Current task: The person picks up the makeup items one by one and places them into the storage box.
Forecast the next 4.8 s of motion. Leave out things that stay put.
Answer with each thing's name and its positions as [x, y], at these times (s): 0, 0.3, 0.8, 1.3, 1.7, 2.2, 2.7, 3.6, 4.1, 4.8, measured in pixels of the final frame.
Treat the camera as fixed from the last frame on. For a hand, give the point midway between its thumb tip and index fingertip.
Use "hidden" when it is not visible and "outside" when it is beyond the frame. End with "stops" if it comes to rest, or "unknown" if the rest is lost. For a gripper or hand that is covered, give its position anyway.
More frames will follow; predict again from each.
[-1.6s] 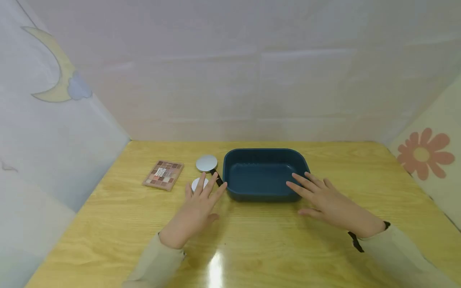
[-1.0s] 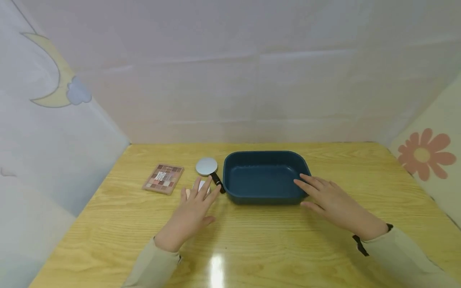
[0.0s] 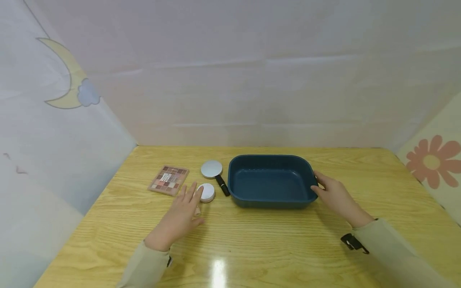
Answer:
pale pink cosmetic tube: [197, 207] [197, 207] [197, 207] [194, 202] [194, 201] [194, 199] [192, 198] [189, 197] [191, 195] [200, 194]
left hand: [207, 205] [205, 206] [200, 205] [201, 209] [202, 211] [201, 208] [196, 208] [194, 199] [198, 196] [208, 196]

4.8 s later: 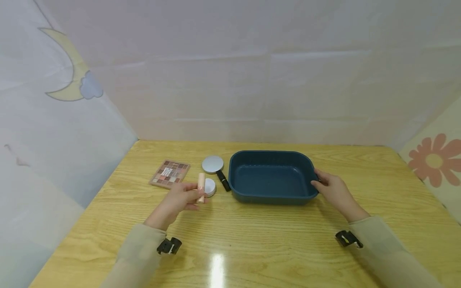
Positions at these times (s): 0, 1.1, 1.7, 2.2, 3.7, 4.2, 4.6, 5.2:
pale pink cosmetic tube: [201, 188] [213, 185] [221, 187] [227, 183] [241, 173] [243, 171] [244, 169] [249, 164]
left hand: [209, 191] [220, 188] [229, 192] [235, 188] [249, 174] [250, 168] [253, 169] [257, 164]

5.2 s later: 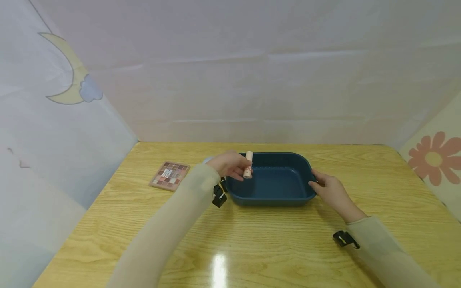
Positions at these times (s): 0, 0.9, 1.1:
pale pink cosmetic tube: [248, 165] [264, 165] [267, 166]
left hand: [256, 164] [273, 165] [275, 166]

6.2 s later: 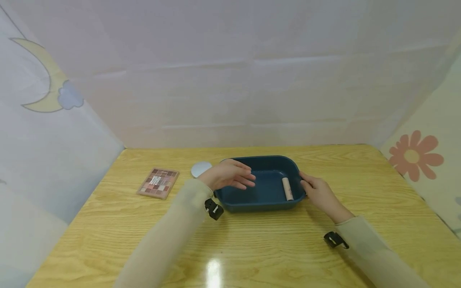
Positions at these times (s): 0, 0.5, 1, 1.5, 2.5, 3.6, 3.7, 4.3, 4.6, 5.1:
left hand: [256, 172] [240, 168] [227, 169] [213, 170] [198, 173] [200, 186] [201, 188] [204, 190] [204, 193] [203, 189]

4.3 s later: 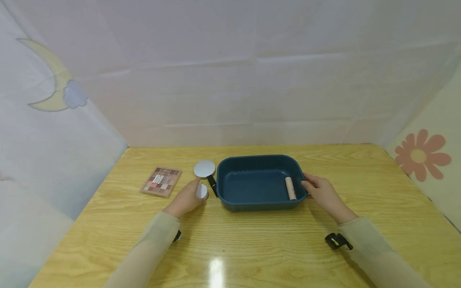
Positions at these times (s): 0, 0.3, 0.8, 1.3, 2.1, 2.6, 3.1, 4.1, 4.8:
small round white jar: [200, 192] [199, 192] [197, 187] [196, 182] [200, 178] [206, 176] [214, 177] [231, 173] [240, 172]
left hand: [207, 189] [206, 192] [205, 188] [203, 184] [208, 178] [214, 178] [224, 178] [241, 172] [250, 172]

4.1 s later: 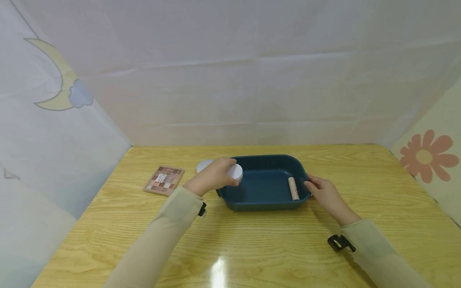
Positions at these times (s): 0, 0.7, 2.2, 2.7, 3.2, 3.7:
small round white jar: [233, 174] [242, 172] [265, 173] [271, 176] [275, 178] [278, 177]
left hand: [244, 172] [252, 172] [274, 177] [279, 181] [283, 181] [285, 181]

